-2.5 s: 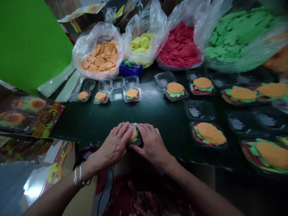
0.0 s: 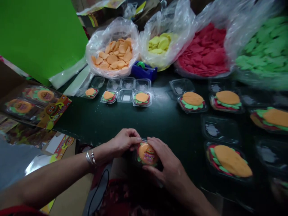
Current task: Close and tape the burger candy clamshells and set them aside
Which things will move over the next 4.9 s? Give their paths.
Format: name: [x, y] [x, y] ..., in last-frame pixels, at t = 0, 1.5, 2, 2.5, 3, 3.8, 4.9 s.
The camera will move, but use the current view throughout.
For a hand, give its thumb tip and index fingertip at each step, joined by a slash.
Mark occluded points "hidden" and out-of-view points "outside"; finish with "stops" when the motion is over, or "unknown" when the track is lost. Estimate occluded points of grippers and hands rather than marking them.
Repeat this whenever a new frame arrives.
closed burger candy clamshell with sticker: [147, 154] [151, 161] [151, 160] [153, 162] [154, 161] [159, 166] [156, 165]
left hand: [144, 137]/[139, 139] [144, 167]/[140, 174] [139, 151]/[140, 149] [157, 170]/[154, 144] [150, 175]/[155, 152] [149, 170]/[162, 162] [147, 173]/[163, 160]
right hand: [145, 160]/[146, 139] [152, 170]/[150, 149] [152, 172]/[150, 149] [148, 174]/[152, 147] [150, 176]/[155, 144] [170, 160]/[169, 165] [161, 185]/[161, 192]

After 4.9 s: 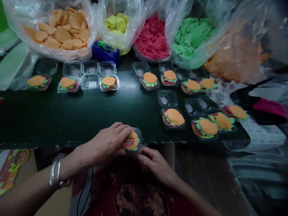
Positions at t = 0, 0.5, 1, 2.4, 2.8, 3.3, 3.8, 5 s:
closed burger candy clamshell with sticker: [131, 140] [132, 141] [132, 138] [165, 149] [171, 182] [170, 198] [160, 174] hidden
left hand: [125, 150]/[136, 133] [128, 151]/[136, 133] [125, 148]/[135, 129] [164, 150]/[162, 133] [168, 167]/[170, 169] [165, 179]/[165, 188] [149, 159]/[145, 157] unknown
right hand: [137, 154]/[138, 160] [137, 149]/[132, 160] [140, 145]/[137, 159] [173, 142]/[173, 153] [175, 170]/[179, 180] [171, 183]/[180, 196] [167, 155]/[169, 167] [106, 42]/[108, 44]

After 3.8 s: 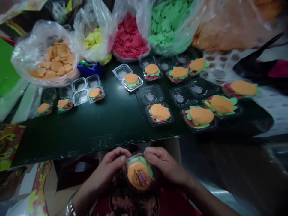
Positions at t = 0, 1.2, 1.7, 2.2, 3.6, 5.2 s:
closed burger candy clamshell with sticker: [140, 173] hidden hidden [70, 126] [76, 148] outside
right hand: [143, 154]/[152, 165] [85, 63]/[88, 63] [91, 62]/[94, 63] [95, 72]/[97, 69] [90, 147]/[97, 140] unknown

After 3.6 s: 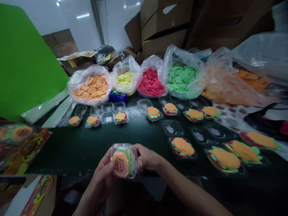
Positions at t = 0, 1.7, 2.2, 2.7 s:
closed burger candy clamshell with sticker: [123, 162] outside outside outside
left hand: [115, 161]/[122, 147] outside outside [99, 122]/[101, 122]

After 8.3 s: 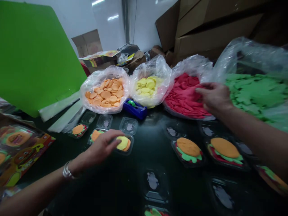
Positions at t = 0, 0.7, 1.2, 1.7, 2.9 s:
red candy slice: [194, 92] [127, 140] [118, 140] hidden hidden
green lettuce candy: hidden hidden hidden [276, 90] [125, 141]
left hand: [122, 140]/[127, 135] [116, 141]/[118, 138] unknown
right hand: [189, 91]/[188, 88] [128, 140]/[127, 137] unknown

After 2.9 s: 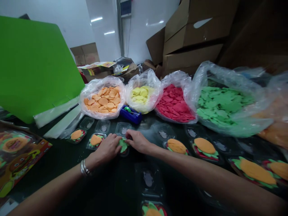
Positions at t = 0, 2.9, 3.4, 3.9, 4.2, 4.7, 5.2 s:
green lettuce candy: [123, 144] hidden hidden hidden hidden [118, 156] hidden
orange top bun candy: hidden hidden hidden outside [155, 140] [119, 146] [118, 149]

